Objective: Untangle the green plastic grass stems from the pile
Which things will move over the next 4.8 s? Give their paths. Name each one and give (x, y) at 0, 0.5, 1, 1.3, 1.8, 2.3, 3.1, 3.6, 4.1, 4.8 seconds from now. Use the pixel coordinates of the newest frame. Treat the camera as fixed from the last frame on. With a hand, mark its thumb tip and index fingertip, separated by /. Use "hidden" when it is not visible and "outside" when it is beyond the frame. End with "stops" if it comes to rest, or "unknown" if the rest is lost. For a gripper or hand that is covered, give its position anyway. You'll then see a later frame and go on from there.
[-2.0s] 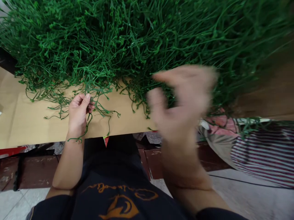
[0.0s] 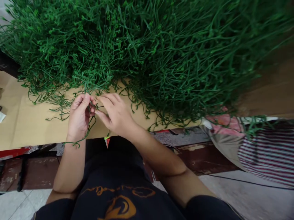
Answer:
bunch of green plastic grass stems: (88, 96) (85, 98) (81, 94) (82, 95) (91, 98) (81, 96) (73, 91) (96, 100) (103, 102) (107, 102)
left hand: (89, 92)/(91, 100) (86, 91)/(89, 100) (78, 88)/(78, 98) (82, 92)/(82, 100) (96, 98)/(96, 104) (85, 92)/(86, 101) (72, 84)/(75, 94) (108, 105)/(105, 103) (117, 110)/(112, 106) (115, 109)/(111, 116)
right hand: (96, 112)/(95, 101) (90, 113)/(88, 102) (83, 141)/(93, 144) (90, 113)/(92, 115) (99, 95)/(96, 100) (100, 107)/(93, 111) (106, 127)/(101, 137) (125, 79)/(115, 97) (123, 76)/(111, 93) (114, 68)/(111, 87)

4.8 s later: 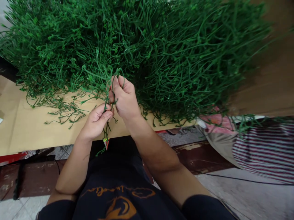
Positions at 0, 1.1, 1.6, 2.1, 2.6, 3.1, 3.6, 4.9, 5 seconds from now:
bunch of green plastic grass stems: (106, 105) (92, 100) (95, 101) (97, 100) (98, 99) (99, 96) (100, 98) (96, 96) (96, 95)
left hand: (113, 112)/(110, 118) (102, 104)/(97, 109) (104, 104)/(99, 112) (103, 101)/(104, 101) (100, 101)/(98, 111) (102, 96)/(102, 108) (105, 98)/(103, 109) (99, 97)/(96, 109) (100, 96)/(97, 108)
right hand: (112, 72)/(109, 90) (106, 90)/(112, 98) (101, 100)/(101, 100) (104, 99)/(103, 102) (101, 97)/(107, 106) (108, 87)/(112, 95) (106, 98)/(106, 104) (99, 98)/(105, 105) (101, 99)/(106, 104)

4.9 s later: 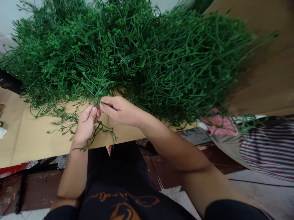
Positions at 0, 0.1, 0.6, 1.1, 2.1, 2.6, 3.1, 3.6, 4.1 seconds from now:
bunch of green plastic grass stems: (96, 105) (96, 105) (97, 105) (90, 105) (81, 103) (83, 105) (88, 107) (85, 105) (85, 105)
left hand: (99, 107)/(97, 117) (100, 106)/(98, 117) (99, 106)/(97, 116) (92, 109)/(93, 119) (82, 103)/(88, 102) (85, 104)/(91, 103) (94, 106)/(92, 111) (88, 106)/(91, 106) (89, 107)/(92, 107)
right hand: (100, 107)/(105, 114) (101, 108)/(107, 112) (101, 105)/(106, 111) (100, 99)/(104, 103) (108, 122)/(111, 123) (114, 111)/(113, 111) (92, 105)/(93, 105) (110, 92)/(111, 98) (134, 81)/(130, 85)

